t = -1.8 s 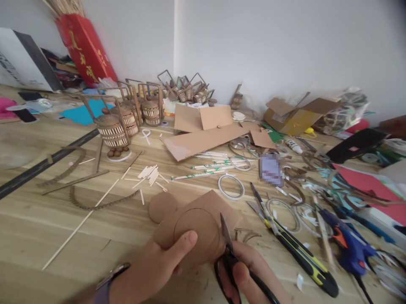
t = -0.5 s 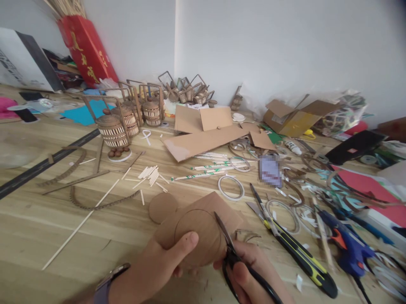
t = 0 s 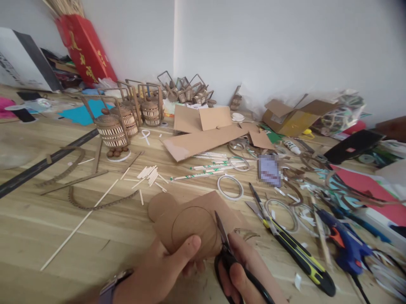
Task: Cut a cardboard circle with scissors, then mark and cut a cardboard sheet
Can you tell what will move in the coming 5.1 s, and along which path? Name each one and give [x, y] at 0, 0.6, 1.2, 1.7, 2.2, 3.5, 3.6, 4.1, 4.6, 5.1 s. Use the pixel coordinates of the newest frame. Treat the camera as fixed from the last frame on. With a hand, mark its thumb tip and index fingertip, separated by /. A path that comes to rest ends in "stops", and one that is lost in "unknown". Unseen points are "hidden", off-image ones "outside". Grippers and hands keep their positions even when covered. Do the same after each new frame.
black scissors: [226, 250] [230, 251] [226, 259] [226, 260] [228, 263] [251, 232] [252, 234] [248, 227] [231, 254] [229, 258]
cardboard piece with drawn circle: [193, 231] [197, 235] [193, 241] [193, 246] [194, 248] [197, 248] [199, 251] [190, 231] [193, 241] [197, 257]
left hand: [205, 231]/[193, 262] [206, 239]/[203, 269] [187, 215]/[184, 221] [192, 223]/[168, 238] [191, 224]/[168, 238] [196, 217]/[181, 236] [199, 219]/[184, 239] [188, 208]/[176, 226] [188, 219]/[172, 233] [196, 235]/[175, 244]
right hand: [234, 269]/[205, 255] [233, 272]/[218, 277] [221, 286]/[213, 282] [231, 292]/[203, 259] [223, 296]/[221, 288] [230, 237]/[231, 244] [229, 238]/[235, 251] [250, 234]/[227, 235] [242, 269]/[230, 280] [238, 281]/[231, 283]

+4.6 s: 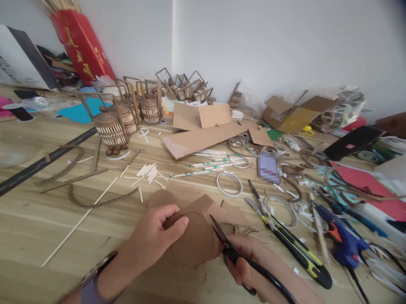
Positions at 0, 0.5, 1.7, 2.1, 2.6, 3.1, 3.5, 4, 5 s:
black scissors: [230, 249] [227, 252] [222, 256] [221, 259] [222, 257] [232, 231] [230, 234] [229, 234] [224, 241]
cardboard piece with drawn circle: [192, 237] [196, 252] [192, 264] [193, 270] [192, 268] [199, 220] [201, 228] [181, 211] [194, 222]
left hand: [187, 216]/[171, 229] [194, 231]/[174, 240] [194, 240]/[173, 245] [197, 244]/[174, 249] [194, 239]/[174, 246] [192, 213]/[188, 215] [202, 241]/[206, 222] [183, 208]/[184, 218] [206, 229]/[206, 238]
right hand: [239, 263]/[228, 275] [236, 274]/[230, 277] [226, 280]/[221, 283] [229, 288]/[222, 282] [222, 284]/[220, 282] [229, 234]/[216, 242] [209, 245]/[209, 249] [236, 240]/[212, 241] [232, 253]/[199, 255]

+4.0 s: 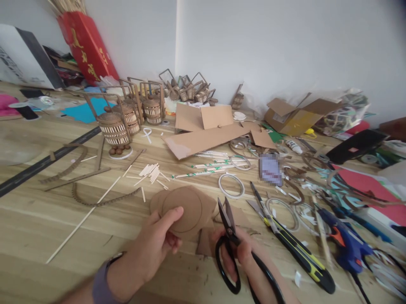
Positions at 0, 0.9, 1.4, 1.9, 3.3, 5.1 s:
black scissors: [231, 236] [227, 242] [221, 245] [226, 245] [226, 248] hidden
cardboard piece with drawn circle: [183, 211] [196, 222] [192, 222] [196, 228] [195, 231] [190, 220]
left hand: [185, 208]/[186, 219] [209, 230]/[208, 238] [199, 219]/[205, 221] [205, 227]/[206, 223] [205, 231]/[206, 234] [194, 212]/[196, 211]
right hand: [238, 242]/[214, 242] [234, 254]/[201, 256] [225, 257]/[200, 261] [230, 258]/[202, 265] [233, 259]/[206, 263] unknown

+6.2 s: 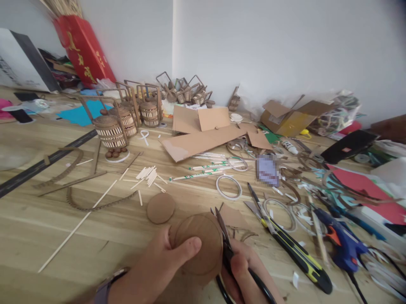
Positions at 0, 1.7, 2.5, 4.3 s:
black scissors: [227, 247] [240, 227] [235, 242] [225, 248]
cardboard piece with drawn circle: [197, 244] [211, 217] [194, 227] [195, 233]
left hand: [199, 236]/[195, 229] [202, 281]/[204, 246] [198, 212]/[201, 203] [206, 223]/[202, 208]
right hand: [230, 255]/[205, 255] [226, 225]/[231, 242] [241, 260]/[211, 245] [226, 267]/[200, 263]

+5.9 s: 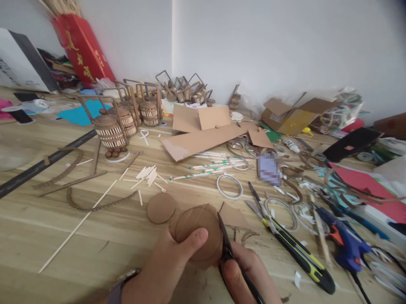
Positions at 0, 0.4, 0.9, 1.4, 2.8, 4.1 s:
right hand: [226, 264]/[214, 273] [224, 271]/[217, 275] [236, 279]/[204, 261] [234, 271]/[203, 263] [230, 266]/[223, 275] [227, 266]/[222, 276]

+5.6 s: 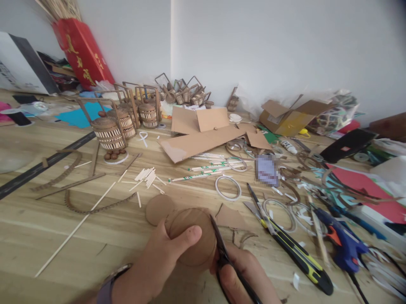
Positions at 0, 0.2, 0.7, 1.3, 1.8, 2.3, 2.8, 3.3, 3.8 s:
cardboard piece with drawn circle: [191, 237] [194, 241] [194, 241] [194, 242] [194, 242] [194, 242] [196, 243] stops
left hand: [200, 223]/[195, 216] [203, 226]/[195, 212] [202, 229]/[192, 216] [203, 227]/[196, 212] [202, 227]/[194, 214] [201, 226]/[193, 212] [203, 228]/[194, 216] [203, 231]/[194, 219] [202, 231]/[192, 220]
right hand: [224, 270]/[217, 280] [229, 275]/[208, 277] [226, 267]/[214, 282] [224, 267]/[222, 280] [224, 267]/[222, 279] [223, 266]/[223, 281] [228, 269]/[205, 271] [225, 264]/[209, 279] [223, 266]/[217, 278]

